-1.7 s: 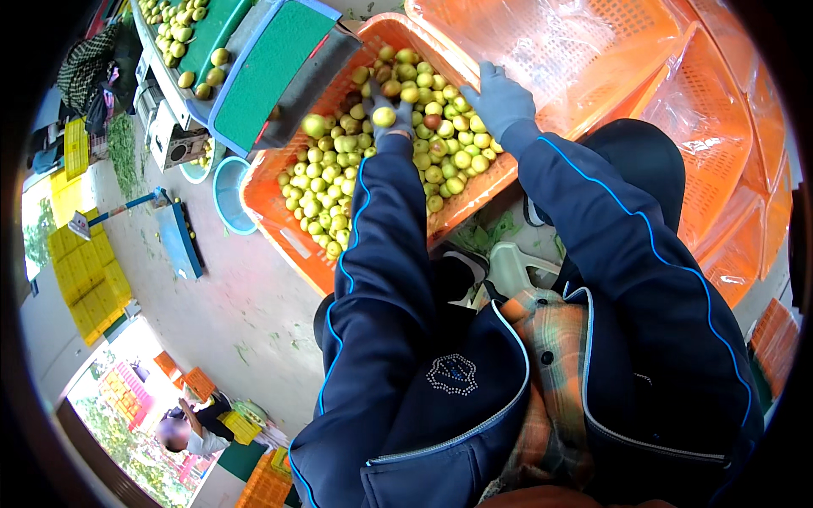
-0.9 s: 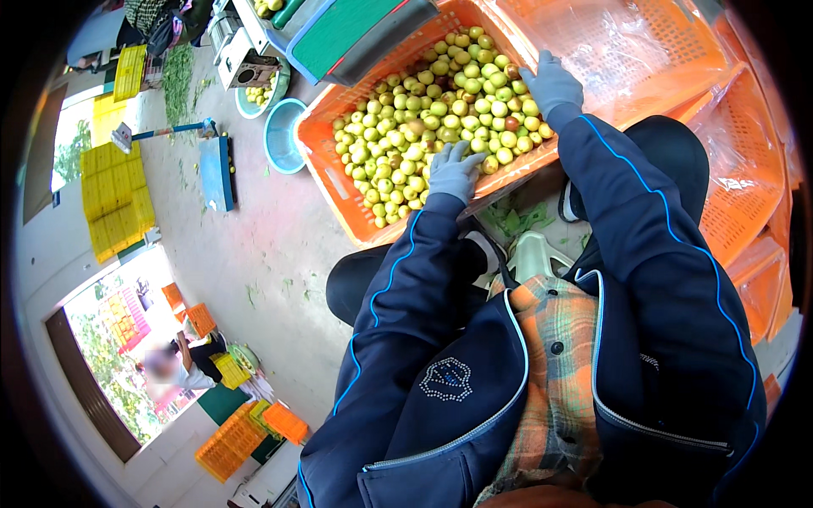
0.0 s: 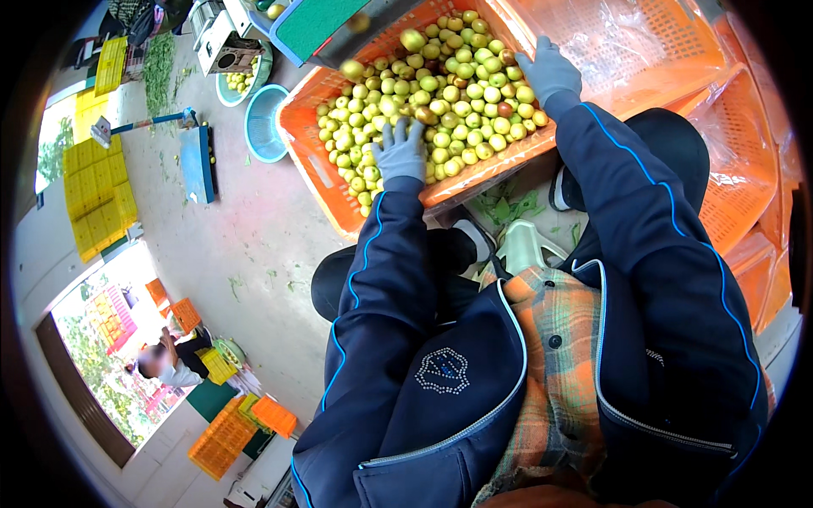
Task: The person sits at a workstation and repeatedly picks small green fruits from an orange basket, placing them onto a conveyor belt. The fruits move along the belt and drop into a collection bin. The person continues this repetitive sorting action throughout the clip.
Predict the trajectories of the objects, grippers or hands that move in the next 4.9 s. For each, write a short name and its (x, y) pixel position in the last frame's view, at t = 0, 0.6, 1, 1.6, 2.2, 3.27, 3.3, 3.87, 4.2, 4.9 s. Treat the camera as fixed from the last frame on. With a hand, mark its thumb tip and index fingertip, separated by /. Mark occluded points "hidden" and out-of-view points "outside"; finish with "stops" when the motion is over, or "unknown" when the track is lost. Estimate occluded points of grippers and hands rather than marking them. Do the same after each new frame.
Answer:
left hand: (425, 146)/(420, 123) (316, 154)/(297, 141) (327, 179)/(316, 175) (328, 177)/(322, 173) (331, 178)/(321, 174) (331, 175)/(321, 170) (331, 175)/(321, 170) (332, 175)/(313, 173) (403, 144)/(408, 116) (422, 88)/(413, 70)

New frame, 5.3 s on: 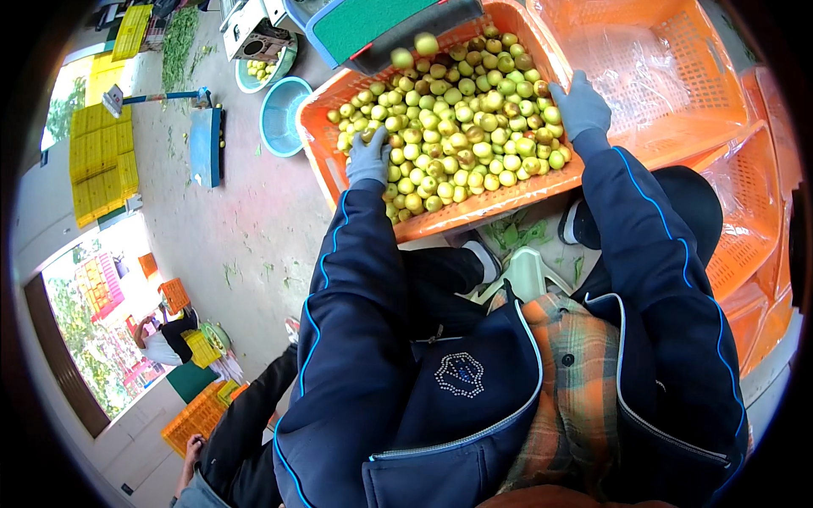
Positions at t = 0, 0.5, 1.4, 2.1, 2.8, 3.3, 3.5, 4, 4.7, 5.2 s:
orange plastic basket with liner: (442, 123) (442, 123) (444, 127) (437, 132) (436, 134) (442, 128) (447, 124) (489, 96) (472, 114) (471, 118)
orange plastic basket with liner: (642, 79) (642, 79) (642, 79) (642, 79) (642, 79) (631, 51) (632, 52) (649, 53) (630, 58) (623, 58)
left hand: (391, 145)/(385, 129) (439, 185)/(437, 160) (354, 185)/(352, 180) (357, 189)/(354, 182) (352, 190)/(347, 185) (345, 196)/(337, 196) (334, 204)/(321, 208) (517, 162)/(496, 143) (563, 161)/(554, 155) (559, 163)/(551, 160)
right hand: (552, 85)/(576, 85) (552, 83)/(576, 82) (559, 83)/(581, 81) (560, 82)/(585, 78) (560, 85)/(579, 77) (551, 83)/(569, 75) (542, 85)/(557, 79) (529, 83)/(539, 78) (633, 142)/(626, 127) (632, 142)/(628, 129)

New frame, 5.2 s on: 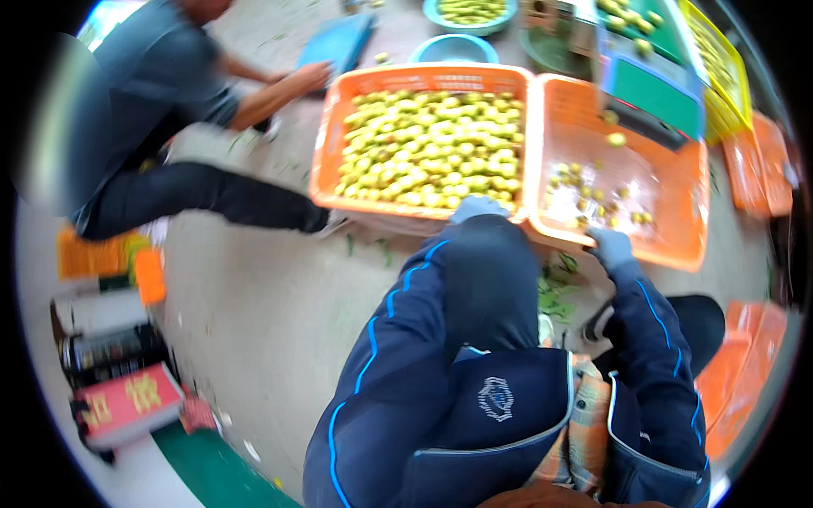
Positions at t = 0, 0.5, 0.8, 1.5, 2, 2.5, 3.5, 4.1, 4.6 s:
orange plastic basket with liner: (426, 142) (434, 142) (427, 146) (325, 51) stops
orange plastic basket with liner: (616, 175) (618, 179) (613, 176) (624, 180) (589, 168) (584, 160) (579, 156) (575, 162) (569, 163)
orange plastic basket with liner: (724, 381) (724, 381) (724, 381) (724, 381) (724, 381) (722, 357) (729, 242) (728, 231) (716, 235)
left hand: (501, 224)/(498, 219) (486, 220)/(485, 215) (476, 223)/(473, 217) (509, 185)/(495, 162) (491, 177)/(480, 156) (472, 157)/(472, 132) (563, 228)/(569, 216) (553, 237)/(559, 219) (538, 221)/(546, 198)
right hand: (584, 249)/(588, 236) (585, 247)/(592, 242) (587, 244)/(590, 240) (574, 246)/(579, 240) (653, 366)/(680, 361) (668, 297)/(675, 299) (674, 177)/(675, 173) (667, 162)/(668, 158) (650, 188)/(670, 176)

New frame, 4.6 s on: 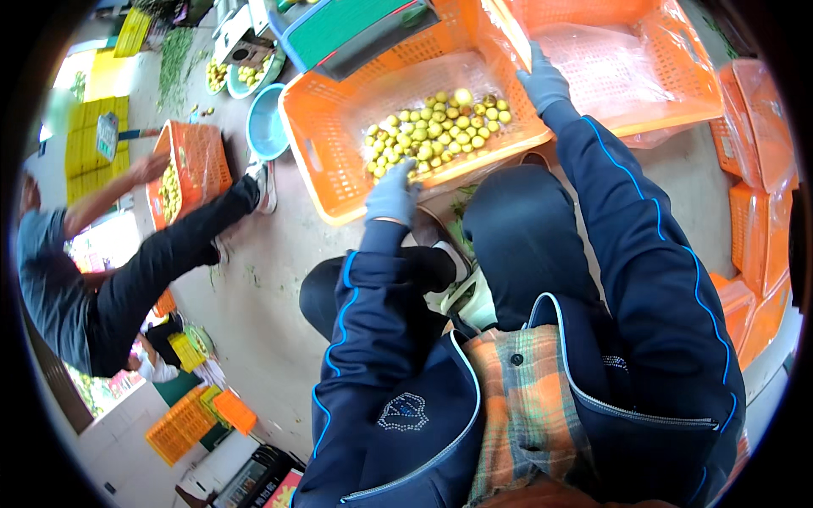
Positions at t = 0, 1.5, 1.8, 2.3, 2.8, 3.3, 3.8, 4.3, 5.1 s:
orange plastic basket with liner: (417, 112) (346, 129) stops
orange plastic basket with liner: (610, 61) (547, 35) stops
handful of small green fruits: hidden hidden hidden hidden (442, 157) (491, 57) hidden hidden hidden
left hand: (417, 187)/(411, 161) (380, 288)/(384, 259) (380, 275)/(376, 245) (379, 272)/(372, 247) (380, 281)/(387, 248) (378, 268)/(382, 233) (367, 281)/(370, 244) (342, 294)/(348, 260) (311, 307)/(312, 283)
right hand: (519, 70)/(531, 43) (407, 150)/(401, 151) (401, 142)/(405, 141) (395, 148)/(404, 149) (429, 156)/(429, 159) (483, 36)/(477, 42) outside (446, 173)/(441, 169) (419, 185)/(411, 185)

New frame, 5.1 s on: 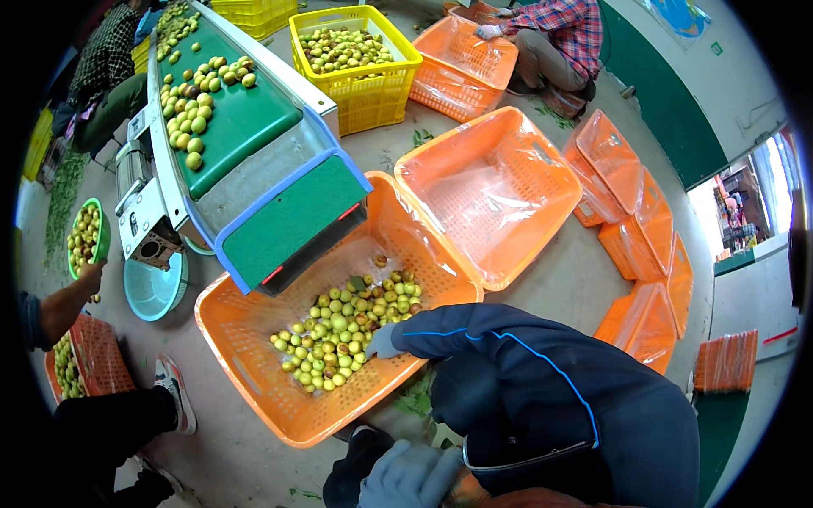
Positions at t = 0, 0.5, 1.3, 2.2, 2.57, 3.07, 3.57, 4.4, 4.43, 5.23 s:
left hand: (453, 477)/(457, 451) (471, 503)/(484, 481) outside outside outside/(414, 505) outside/(407, 492) outside/(420, 504) outside/(420, 502) outside/(419, 501) outside/(414, 498)
right hand: (381, 354)/(368, 357) (389, 348)/(378, 349) (384, 341)/(381, 344) (363, 333)/(366, 333) (358, 366)/(351, 369) (359, 300)/(342, 291) (419, 292)/(402, 264) (419, 303)/(404, 270) (418, 303)/(404, 271) (390, 299)/(393, 289)

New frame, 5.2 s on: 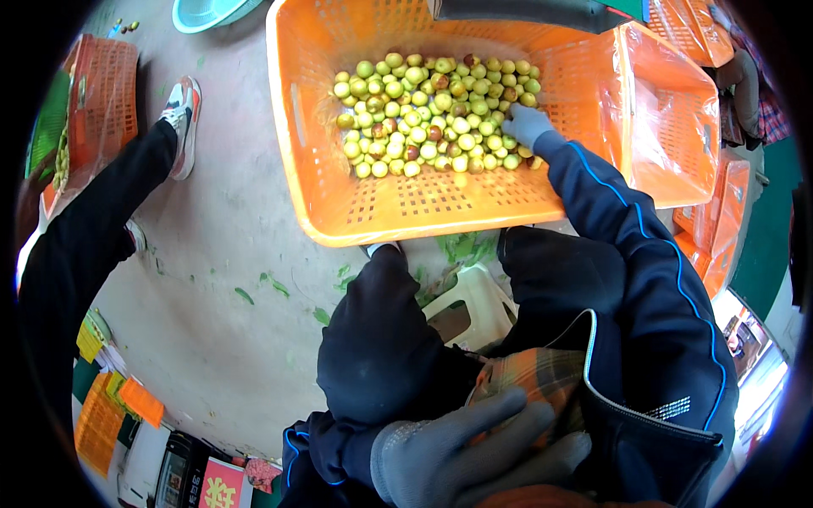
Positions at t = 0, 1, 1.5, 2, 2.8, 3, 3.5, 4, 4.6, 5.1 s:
handful of small green fruits: hidden hidden hidden hidden (625, 182) (631, 136) hidden hidden hidden hidden
left hand: (579, 478)/(580, 444) (540, 467)/(564, 452) (507, 429)/(555, 447) (519, 382)/(550, 358) (534, 272)/(534, 242) (486, 253)/(487, 226) (535, 284)/(561, 260) (564, 359)/(602, 331) (540, 389)/(577, 367) (550, 386)/(574, 367)
right hand: (504, 123)/(512, 117) (521, 145)/(516, 123) (477, 171)/(472, 160) (481, 166)/(480, 163) (638, 157)/(620, 159) (649, 112)/(634, 116) (709, 11)/outside (532, 125)/(519, 110) (516, 146)/(508, 117) (461, 143)/(462, 98)

